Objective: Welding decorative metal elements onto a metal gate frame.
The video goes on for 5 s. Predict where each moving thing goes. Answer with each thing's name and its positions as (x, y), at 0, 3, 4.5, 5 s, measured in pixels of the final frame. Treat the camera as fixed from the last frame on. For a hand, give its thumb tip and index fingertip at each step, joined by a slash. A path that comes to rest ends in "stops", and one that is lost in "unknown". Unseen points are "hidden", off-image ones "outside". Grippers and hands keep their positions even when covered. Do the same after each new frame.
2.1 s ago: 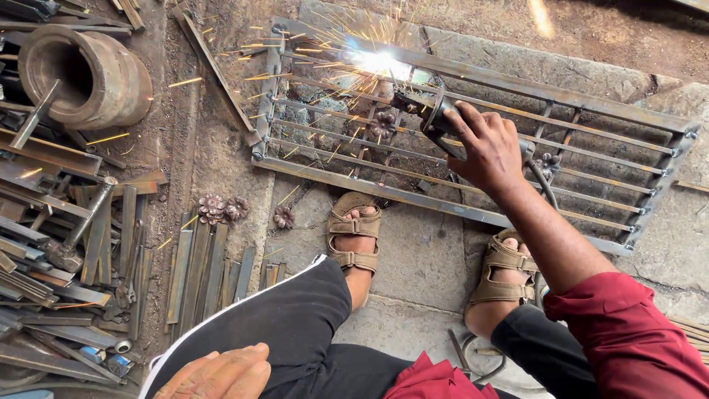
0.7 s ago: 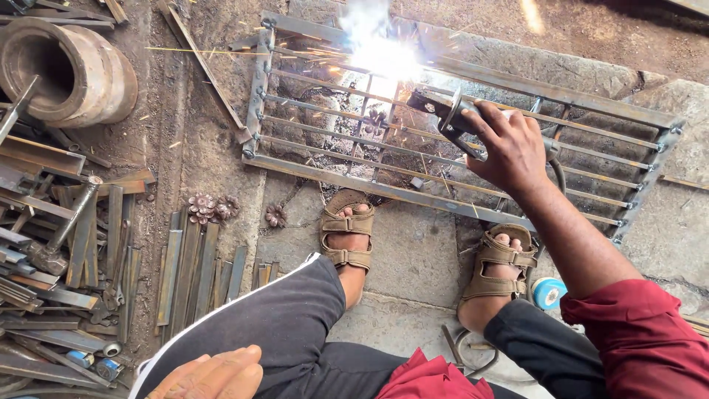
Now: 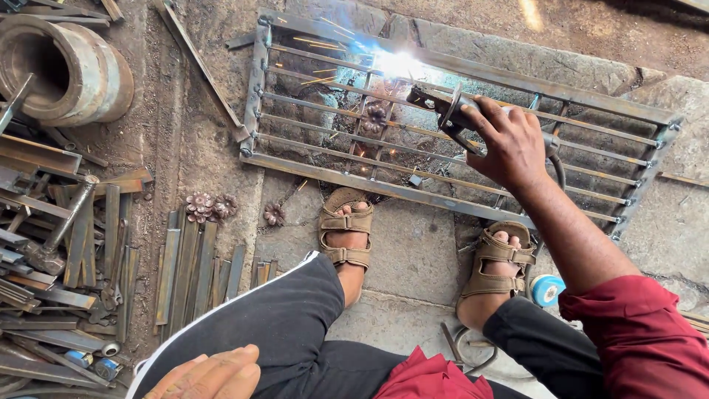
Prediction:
black welding electrode holder: (461, 115) outside hidden hidden
rectangular barred metal gate frame: (454, 131) (520, 120) (472, 106) (452, 127)
long rusty angle iron bar: (203, 69) (203, 69) (203, 69) (181, 63)
left hand: (242, 398)/(248, 365) (524, 155)/(500, 134) (401, 34)/(388, 23) (215, 113)/(203, 121)
right hand: (472, 157)/(465, 108) outside unknown

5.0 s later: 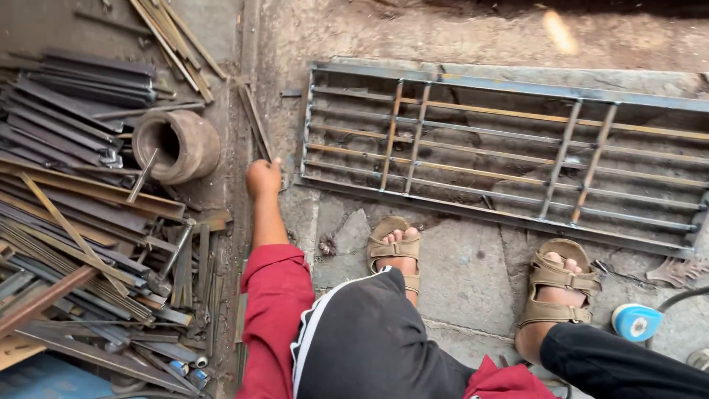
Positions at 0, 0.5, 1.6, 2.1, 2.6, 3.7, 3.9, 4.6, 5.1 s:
black welding electrode holder: hidden (624, 188) (477, 138) (464, 142) (471, 132) (461, 151) (458, 152) (469, 144) (474, 145)
long rusty angle iron bar: (256, 125) (266, 124) (266, 138) stops
left hand: (279, 161)/(270, 168) (294, 151)/(289, 157) (279, 186)/(274, 191) (284, 151)/(280, 161) (288, 157)/(283, 169) (278, 144)/(268, 161) (282, 149)/(271, 162) (273, 159)/(267, 171) (269, 158)/(265, 168)

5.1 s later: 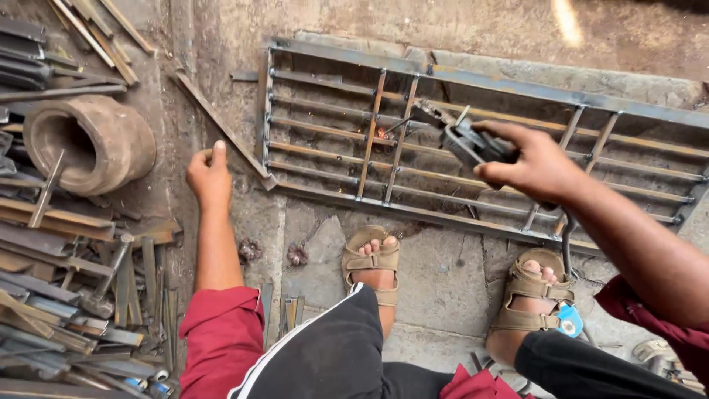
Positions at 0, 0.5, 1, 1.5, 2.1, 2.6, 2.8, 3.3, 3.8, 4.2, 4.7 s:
black welding electrode holder: (471, 141) (466, 142) (466, 138) (478, 132) (460, 177) (419, 195) (418, 190) (417, 192) (415, 188) (538, 188) outside
left hand: (222, 141)/(218, 151) (218, 146)/(216, 154) (219, 149)/(219, 158) (220, 152)/(219, 162) (224, 165)/(221, 173) (224, 168)/(223, 177) (225, 169)/(225, 178) (225, 169)/(223, 176) (224, 167)/(223, 175) (244, 182)/(239, 188) (361, 229)/(355, 227)
right hand: (482, 170)/(476, 125) (476, 175)/(470, 129) (477, 167)/(472, 129) (479, 143)/(471, 119) (464, 214)/(449, 158) (438, 216)/(417, 178) (438, 209)/(418, 171) (440, 210)/(419, 173) (437, 210)/(418, 172) (553, 214)/(561, 167) outside

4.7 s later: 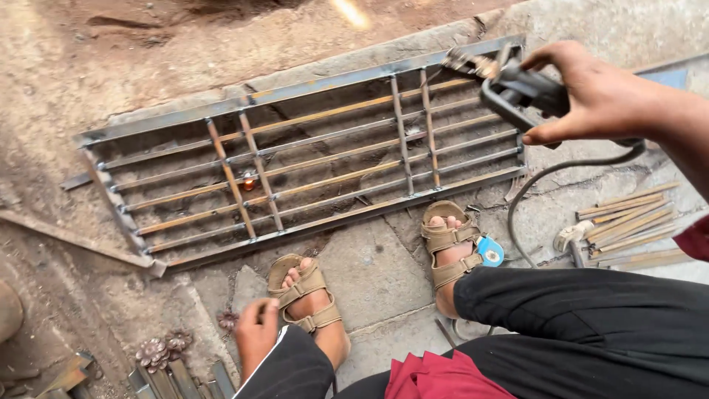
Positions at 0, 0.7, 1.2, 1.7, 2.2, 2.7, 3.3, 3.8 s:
black welding electrode holder: (523, 91) (502, 117) (500, 115) (534, 111) (484, 178) (471, 169) stops
left hand: (272, 301)/(267, 300) (301, 290)/(295, 295) (299, 291)/(293, 298) (298, 291)/(292, 295) (291, 287)/(283, 292) stops
right hand: (535, 138)/(536, 62) (506, 142)/(500, 95) (511, 127)/(503, 96) (536, 160)/(537, 105) (511, 196)/(478, 164) (509, 180)/(466, 154) (509, 179)/(466, 155) (514, 174)/(476, 152)

